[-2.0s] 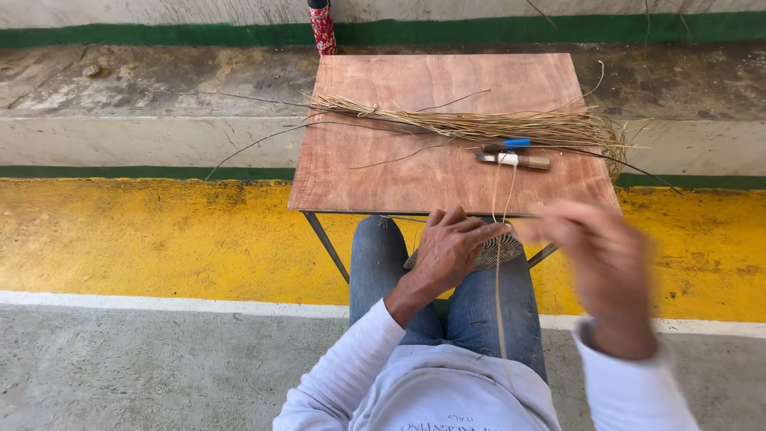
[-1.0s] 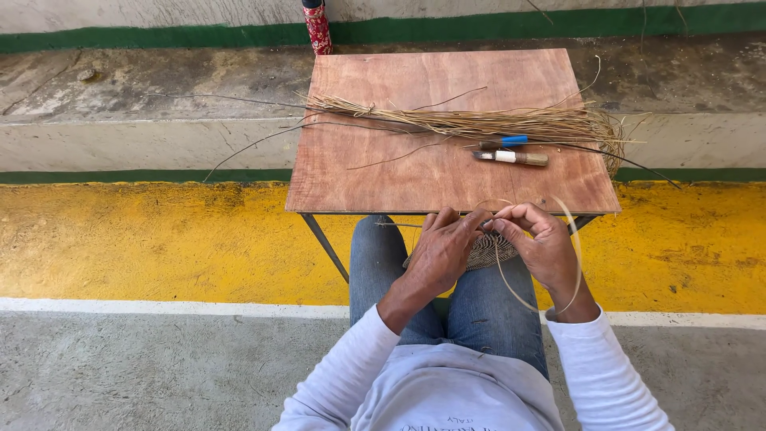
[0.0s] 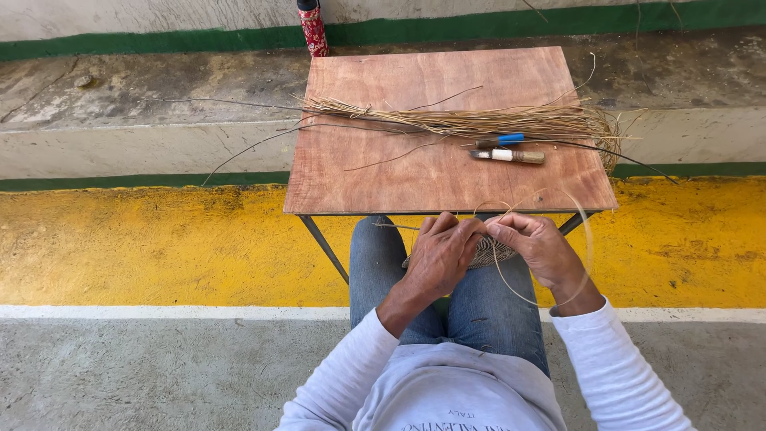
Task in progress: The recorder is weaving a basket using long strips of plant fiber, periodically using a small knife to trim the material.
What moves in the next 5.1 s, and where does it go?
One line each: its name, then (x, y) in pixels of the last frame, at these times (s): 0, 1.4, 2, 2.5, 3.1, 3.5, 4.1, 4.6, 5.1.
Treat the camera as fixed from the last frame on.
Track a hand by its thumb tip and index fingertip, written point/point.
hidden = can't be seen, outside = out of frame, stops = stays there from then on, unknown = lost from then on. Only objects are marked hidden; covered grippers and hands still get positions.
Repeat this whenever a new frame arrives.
round woven basket piece: (486, 251) (486, 250) (475, 246) (475, 244) (472, 238) (475, 243) (484, 242) stops
long pale fiber strip: (590, 245) (537, 198) (514, 158) (479, 182) (691, 65) (480, 139) (538, 89) (494, 66) (495, 88)
left hand: (481, 241)/(483, 229) (482, 239)/(481, 233) (470, 230)/(490, 214) (467, 227)/(487, 210) (469, 230)/(487, 211) (473, 218)/(473, 209) (475, 231)/(500, 208) (481, 228)/(497, 206) (483, 216)/(483, 204)
right hand: (493, 230)/(484, 231) (495, 220)/(501, 217) (497, 228)/(502, 218) (541, 239)/(549, 231) (575, 235)/(567, 231) (520, 226)/(518, 207) (505, 194)/(506, 192) (494, 224)/(503, 217) (495, 241)/(506, 234)

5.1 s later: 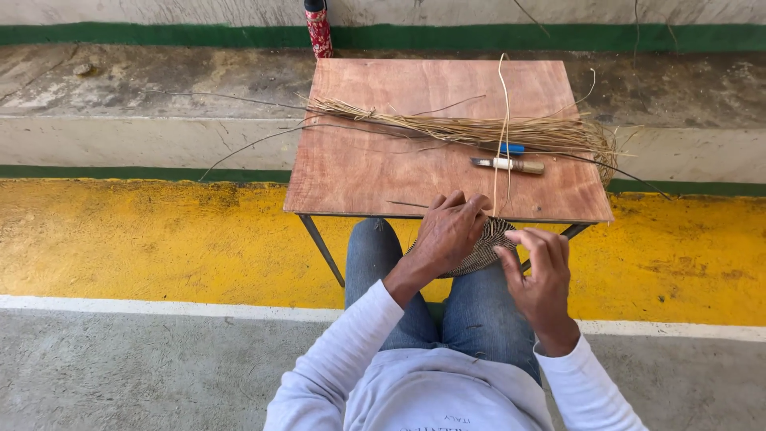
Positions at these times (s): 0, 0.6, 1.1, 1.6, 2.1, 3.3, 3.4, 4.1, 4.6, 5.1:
long pale fiber strip: (504, 90) (614, 314) (503, 277) (558, 266) (554, 251) (548, 251) (551, 251) (558, 259) (535, 257) (551, 179)
left hand: (486, 218)/(486, 206) (491, 219)/(487, 212) (485, 235)/(486, 225) (490, 239)/(485, 231) (490, 240)/(487, 232) (488, 249)/(487, 240) (488, 250)/(485, 241) (485, 256)/(484, 246) (484, 256)/(484, 244) (483, 232)/(493, 219)
right hand: (498, 243)/(509, 236) (564, 282)/(572, 270) (510, 209)/(506, 197) (514, 215)/(509, 215) (501, 226)/(499, 225) (496, 236)/(490, 242) (497, 238)/(492, 243) (498, 243)/(491, 245) (494, 245)/(491, 249) (505, 230)/(515, 221)

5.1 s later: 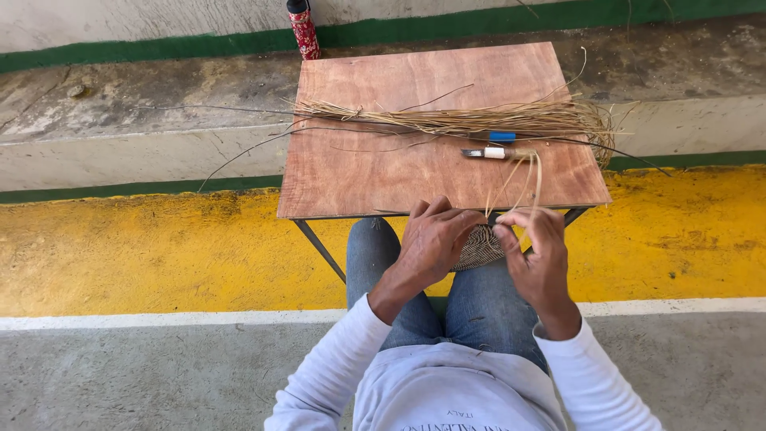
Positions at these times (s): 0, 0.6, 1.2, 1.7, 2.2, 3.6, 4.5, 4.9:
long pale fiber strip: (537, 174) (511, 173) (519, 141) (577, 137) (561, 268) (512, 133) (509, 122) (533, 120)
left hand: (474, 232)/(483, 218) (473, 244)/(502, 222) (477, 227)/(489, 201) (478, 223)/(478, 214) (474, 223)/(475, 218) (482, 216)/(478, 212) stops
right hand: (496, 228)/(505, 219) (501, 195)/(501, 196) (485, 226)/(490, 221) (492, 232)/(485, 221) (652, 222)/(633, 204) (488, 218)/(495, 213) (487, 223)/(488, 212) (479, 235)/(482, 226)

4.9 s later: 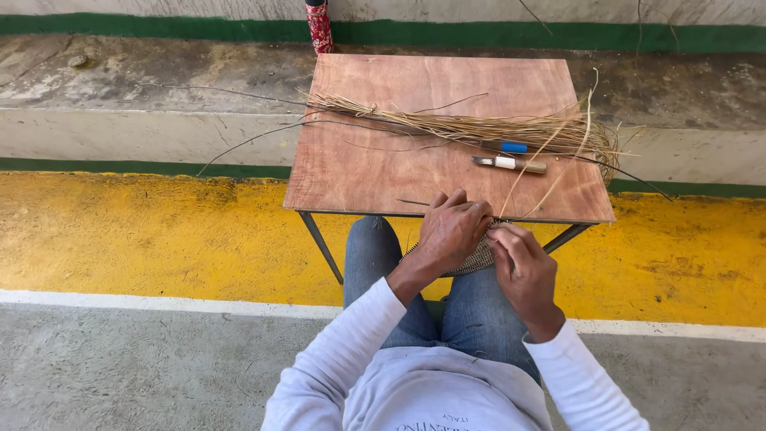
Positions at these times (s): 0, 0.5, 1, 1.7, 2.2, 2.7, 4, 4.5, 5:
round woven basket piece: (478, 256) (487, 249) (488, 252) (490, 253) (484, 252) (492, 252) (481, 257) (479, 259) (484, 246)
long pale fiber strip: (557, 132) (541, 182) (554, 246) (545, 238) (555, 177) (546, 194) (522, 167) (511, 180) (756, 225)
left hand: (491, 219)/(484, 217) (490, 229)/(489, 221) (488, 240)/(490, 222) (490, 243)/(491, 230) (486, 219)/(492, 206) (490, 231)/(497, 223) (487, 230)/(502, 212) (487, 232)/(501, 211) (481, 231)/(489, 206)
right hand: (490, 240)/(495, 232) (549, 254)/(555, 252) (513, 216)/(518, 204) (503, 226)/(508, 203) (524, 233)/(537, 220) (509, 206)/(513, 203) (504, 240)/(501, 230) (497, 236)/(493, 226) (612, 252)/(594, 243)

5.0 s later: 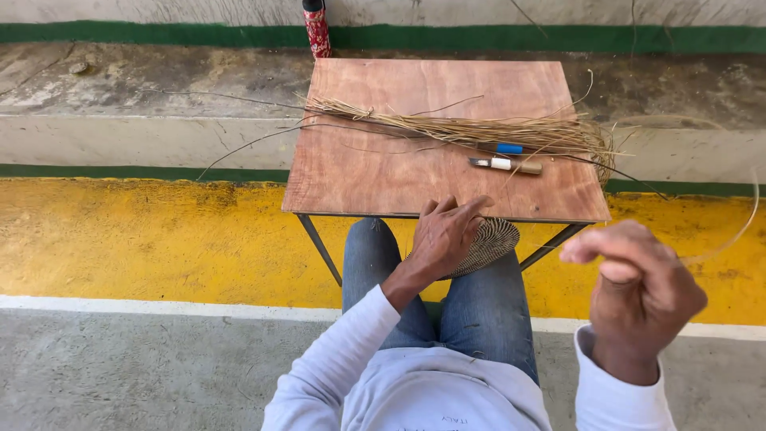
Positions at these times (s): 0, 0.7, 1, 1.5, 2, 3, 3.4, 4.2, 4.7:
round woven basket piece: (482, 245) (474, 268) (483, 265) (489, 255) (495, 255) (474, 253) (486, 252) stops
long pale fiber strip: (748, 221) (485, 299) (505, 208) (556, 118) (571, 130) (596, 124) (577, 106) (534, 147) (524, 168)
left hand: (479, 230)/(487, 205) (463, 270)/(460, 264) (477, 258)/(474, 253) (492, 234)/(493, 229) (490, 245)/(517, 231) (485, 218)/(483, 216) (492, 226)/(492, 222) (487, 239)/(509, 222) (483, 241)/(508, 223)
right hand: (608, 249)/(590, 240) (494, 280)/(494, 272) (501, 270)/(501, 260) (510, 237)/(514, 231) (512, 215)/(519, 214) (495, 243)/(507, 231) (523, 229)/(524, 216) (543, 215)/(541, 202) (565, 291)/(563, 280)

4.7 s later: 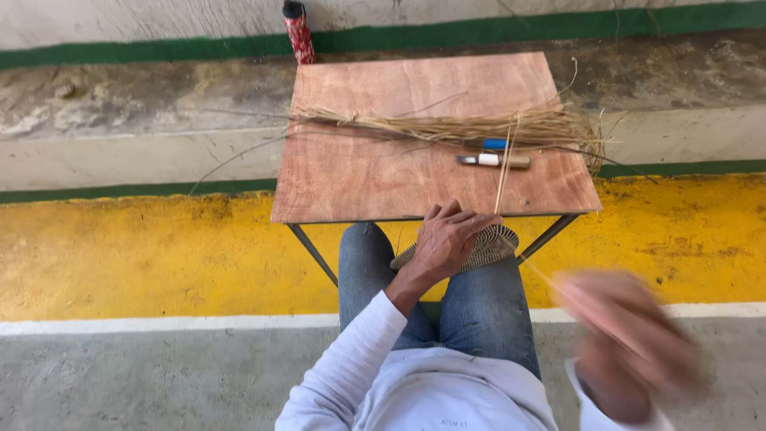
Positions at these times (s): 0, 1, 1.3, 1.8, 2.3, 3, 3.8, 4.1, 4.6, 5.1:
round woven basket piece: (481, 248) (482, 249) (483, 250) (477, 251) (477, 251) (476, 253) (470, 244) (470, 247) (464, 253) (473, 250)
long pale fiber strip: (506, 162) (552, 214) (545, 210) (549, 206) (535, 183) (534, 165) (533, 114) (519, 139) (498, 173) (525, 157)
left hand: (476, 235)/(499, 216) (477, 237)/(487, 218) (481, 237)/(488, 223) (482, 231)/(486, 222) (486, 228)/(486, 219) (485, 232)/(484, 225) (471, 220)/(472, 213) (473, 220)/(472, 213) (471, 221)/(471, 217) (470, 228)/(480, 217)
right hand: (556, 281)/(553, 270) (500, 217)/(501, 208) (495, 222)/(498, 207) (495, 247)/(497, 234) (492, 246)/(494, 227) (498, 239)/(494, 230) (495, 247)/(496, 236) (488, 225)/(490, 217) (478, 246)/(481, 226) (491, 242)/(495, 227)

